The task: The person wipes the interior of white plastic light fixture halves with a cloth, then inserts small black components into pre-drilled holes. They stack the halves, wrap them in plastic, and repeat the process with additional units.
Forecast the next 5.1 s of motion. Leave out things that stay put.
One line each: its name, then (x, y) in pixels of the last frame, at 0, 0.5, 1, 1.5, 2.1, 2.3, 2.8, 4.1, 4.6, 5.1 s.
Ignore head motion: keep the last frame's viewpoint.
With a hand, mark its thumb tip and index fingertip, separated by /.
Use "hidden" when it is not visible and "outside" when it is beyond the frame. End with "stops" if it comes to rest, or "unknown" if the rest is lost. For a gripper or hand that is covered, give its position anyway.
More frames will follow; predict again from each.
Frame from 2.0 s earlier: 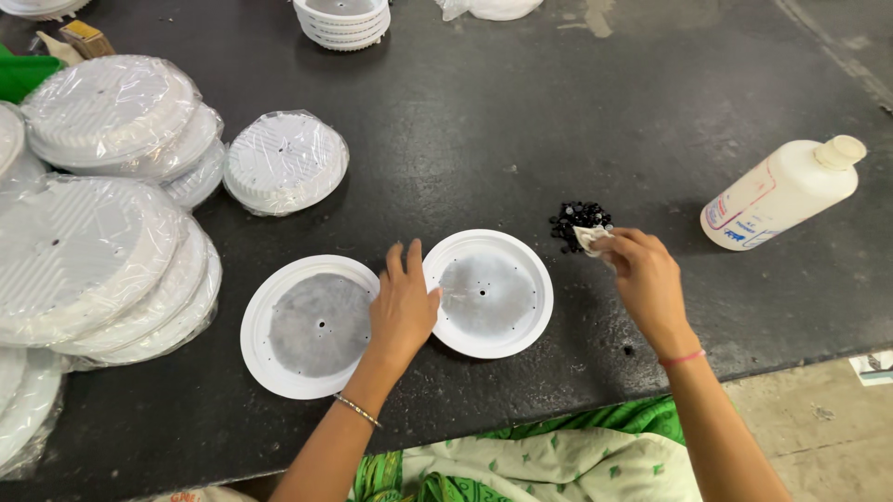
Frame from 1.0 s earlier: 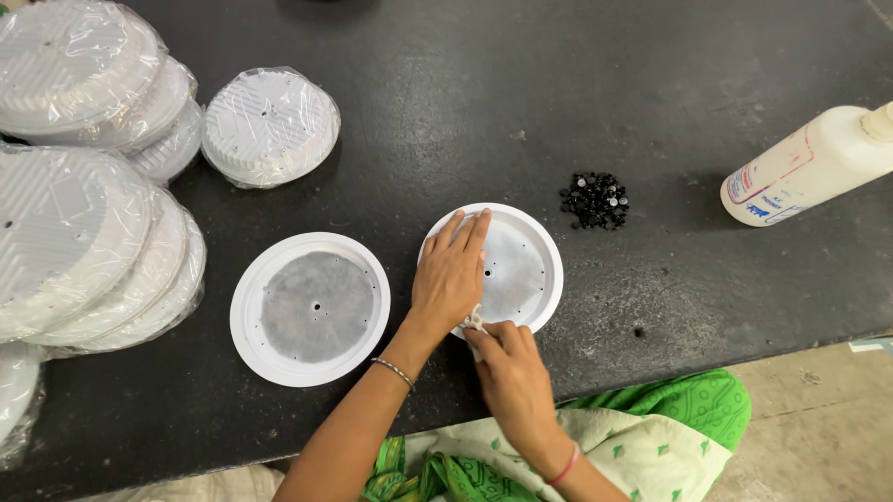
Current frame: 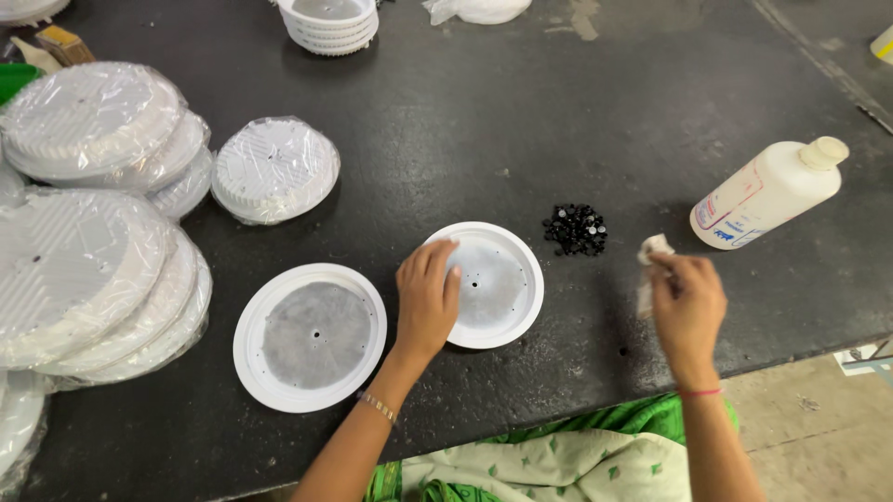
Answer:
white round light fixture half: (480, 284) (481, 260) (483, 282) (485, 284) (483, 282) (482, 282) (483, 280) (489, 279) (494, 200) (508, 134)
crumpled off-white cloth: (652, 265) (678, 232) (672, 239) stops
left hand: (463, 274)/(459, 246) (491, 306)/(488, 286) (426, 256)/(438, 246) (453, 257)/(443, 246) (460, 257)/(446, 240) (460, 258)/(446, 241) (460, 257)/(443, 236) (466, 257)/(449, 230) (416, 248)/(379, 204) (278, 414)/(283, 385)
right hand: (655, 271)/(655, 255) (640, 258)/(647, 235) (561, 254)/(560, 242) (517, 273)/(514, 259) (503, 281)/(500, 267) (505, 282)/(500, 267) (518, 263)/(525, 225) (507, 284)/(502, 196) (537, 209)/(528, 192) (514, 173)/(507, 151)

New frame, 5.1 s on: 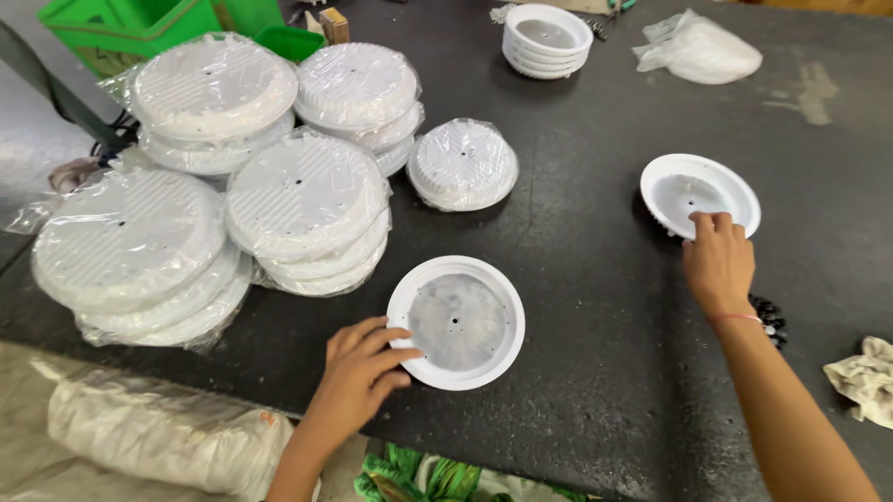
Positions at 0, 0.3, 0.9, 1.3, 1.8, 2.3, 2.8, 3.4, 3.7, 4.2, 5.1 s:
larger white round light fixture half: (455, 322) (456, 318) (576, 354) (564, 356) (567, 362) (569, 362) (574, 362) (575, 360) (576, 360) stops
small black plug: hidden hidden hidden hidden hidden (700, 351) (681, 345) (590, 355) (590, 355) (594, 358) hidden
left hand: (402, 377)/(415, 354) (411, 369)/(428, 363) (554, 288)/(563, 286) (542, 274)/(543, 280) (552, 280)/(538, 294) (552, 281)/(537, 296) (559, 281)/(540, 293) (576, 295)/(554, 297) (577, 295)/(556, 297) (579, 294)/(560, 297) (582, 295)/(574, 294)
right hand: (688, 238)/(689, 214) (703, 297)/(701, 290) (739, 337)/(741, 324) (721, 340)/(710, 315) (701, 343)/(703, 332) (708, 358)/(709, 346) (681, 347)/(687, 336) (598, 367)/(593, 347) (599, 368)/(594, 348) (619, 355)/(625, 324) (602, 378)/(601, 280)

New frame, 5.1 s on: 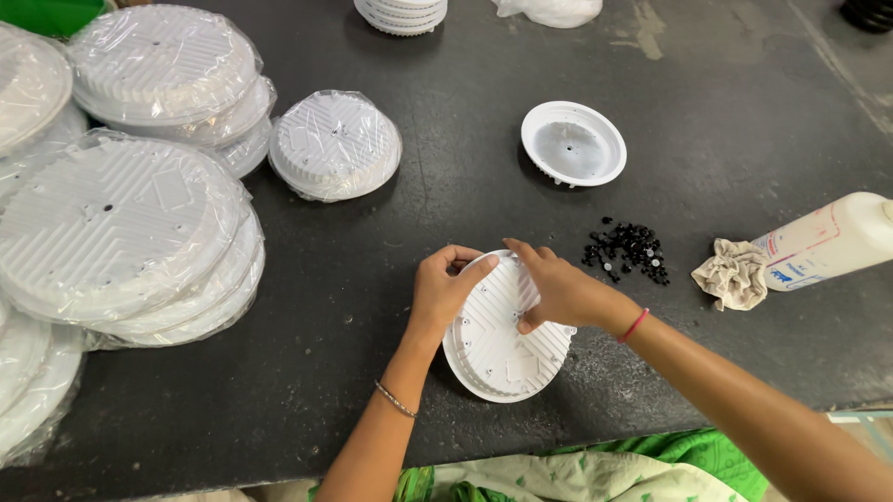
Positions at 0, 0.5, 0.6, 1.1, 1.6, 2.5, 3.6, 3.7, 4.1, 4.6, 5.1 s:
larger white round light fixture half: (507, 326) (508, 327) (508, 326) (515, 338) (607, 112) (578, 136) stops
pair of white ribbed fixture halves: (335, 145) (335, 145) (335, 145) (335, 145) (335, 145) (335, 145) (335, 145) (335, 145) (357, 164) (499, 312) (548, 346)
clear plastic bag: (335, 145) (335, 145) (335, 145) (335, 145) (335, 145) (335, 145) (335, 145) (335, 145) (360, 166) (503, 320) (556, 354)
left hand: (493, 261)/(486, 262) (497, 263)/(490, 261) (496, 262)/(490, 262) (490, 267)/(494, 270) (419, 213)/(431, 213) (392, 198)/(402, 199) (307, 207)/(303, 202) (305, 208)/(299, 202) (302, 206)/(297, 200) (324, 208)/(320, 202) (482, 313)/(449, 280)
right hand: (526, 336)/(507, 241) (527, 338)/(503, 237) (527, 337)/(506, 239) (571, 311)/(551, 308) (590, 158)/(589, 143) (565, 173)/(553, 159) (517, 247)/(513, 265) (512, 244)/(505, 267) (412, 191)/(414, 208) (537, 398)/(546, 428) (569, 332)/(560, 314)

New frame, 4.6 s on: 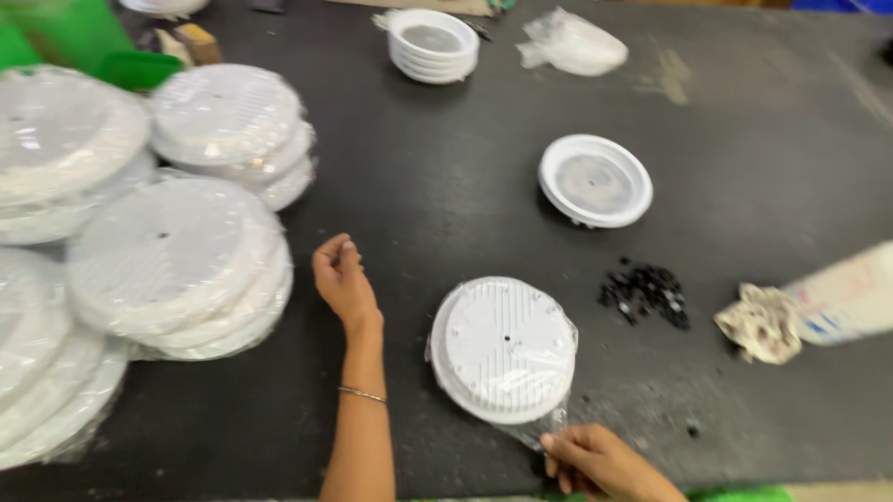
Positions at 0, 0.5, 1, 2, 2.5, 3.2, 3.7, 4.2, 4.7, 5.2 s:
pair of white ribbed fixture halves: (504, 349) (564, 393) (624, 429) (606, 428) (554, 400) (570, 406) (543, 403) (529, 401) (474, 394) (495, 404)
clear plastic bag: (507, 357) (571, 403) (640, 439) (618, 441) (558, 406) (575, 410) (546, 407) (538, 402) (474, 398) (506, 405)
left hand: (348, 240)/(346, 234) (492, 349)/(462, 314) (521, 364)/(488, 298) (527, 399)/(501, 353) (507, 402)/(489, 418) (496, 394)/(483, 386) (495, 371)/(483, 379) (454, 351)/(463, 358) (492, 352)/(485, 360) (524, 383)/(510, 387)
right hand: (546, 441)/(555, 474) (580, 374)/(574, 355) (549, 452)/(568, 361) (544, 404)/(559, 370) (548, 411)/(557, 405) (552, 397)/(557, 342) (547, 400)/(558, 403) (582, 406)/(580, 419) (518, 392)/(527, 378) (590, 366)/(593, 369)

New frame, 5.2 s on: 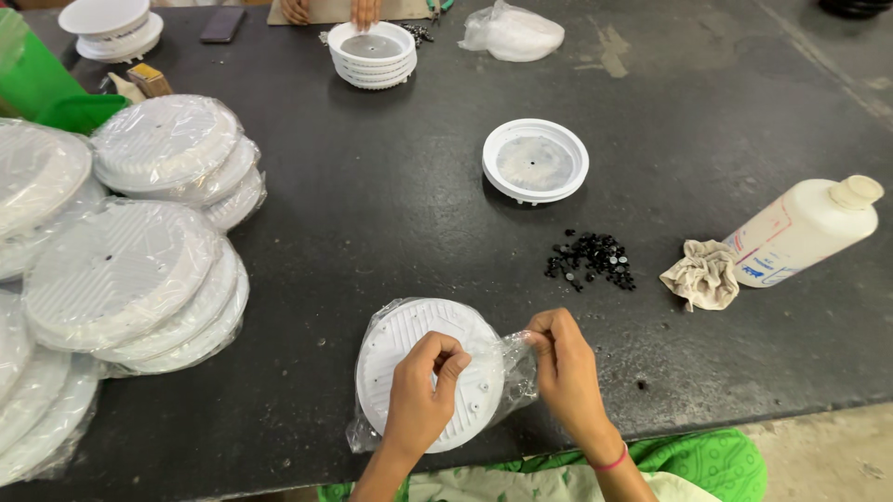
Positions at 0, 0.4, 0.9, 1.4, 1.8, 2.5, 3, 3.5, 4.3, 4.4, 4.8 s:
pair of white ribbed fixture halves: (431, 374) (431, 372) (435, 371) (440, 372) (478, 359) (500, 290) stops
clear plastic bag: (441, 374) (442, 375) (460, 369) (454, 372) (372, 369) (379, 381) (486, 452) hidden hidden hidden hidden
left hand: (468, 355)/(457, 362) (474, 354)/(464, 359) (427, 337)/(422, 331) (389, 310)/(390, 319) (319, 313)/(321, 309) (357, 377)/(358, 362) (498, 447)/(504, 421) (479, 421)/(490, 413) (474, 427)/(486, 426) (479, 426)/(489, 424) (490, 423)/(497, 419)
right hand: (534, 333)/(537, 336) (520, 391)/(498, 376) (561, 344)/(558, 330) (514, 353)/(509, 350) (554, 354)/(550, 357) (568, 306)/(562, 304) (488, 495)/(485, 445) (523, 444)/(517, 412) (534, 439)/(535, 422) (532, 432)/(533, 415) (522, 428)/(524, 415)

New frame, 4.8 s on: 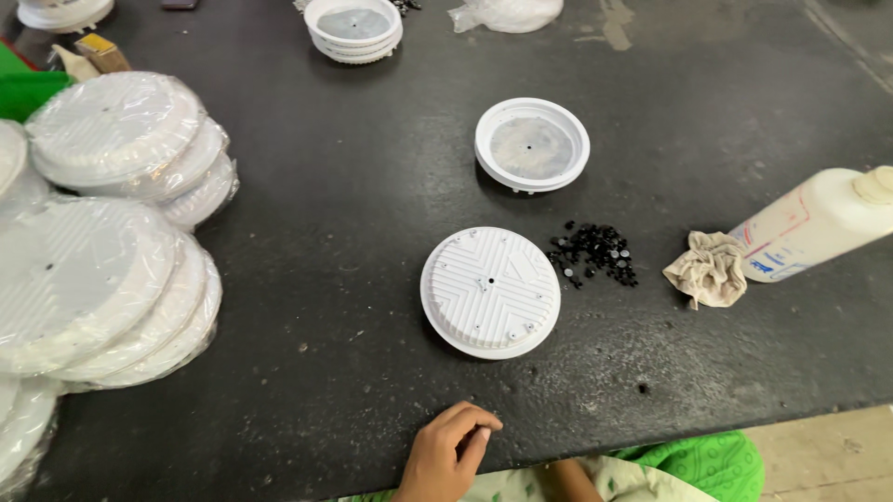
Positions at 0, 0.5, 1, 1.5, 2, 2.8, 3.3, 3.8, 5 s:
pair of white ribbed fixture halves: (490, 291) (490, 291) (478, 298) (460, 317) (460, 316) (465, 315) (463, 316) hidden (462, 315)
small black plug: hidden hidden hidden (590, 273) (592, 282) (488, 305) (470, 302) (471, 302) hidden
left hand: (484, 429)/(491, 424) (403, 255)/(405, 240) (421, 260)/(427, 243) (408, 269)/(419, 256) (408, 270)/(419, 257) (414, 270)/(423, 255) (416, 270)/(424, 257) unknown
right hand: (516, 421)/(518, 407) (556, 435)/(538, 421) (551, 326)/(551, 305) (595, 278)/(599, 266) (598, 288)/(601, 275) (497, 315)/(493, 297) (478, 311)/(472, 297) (481, 311)/(475, 298) (481, 313)/(451, 239)

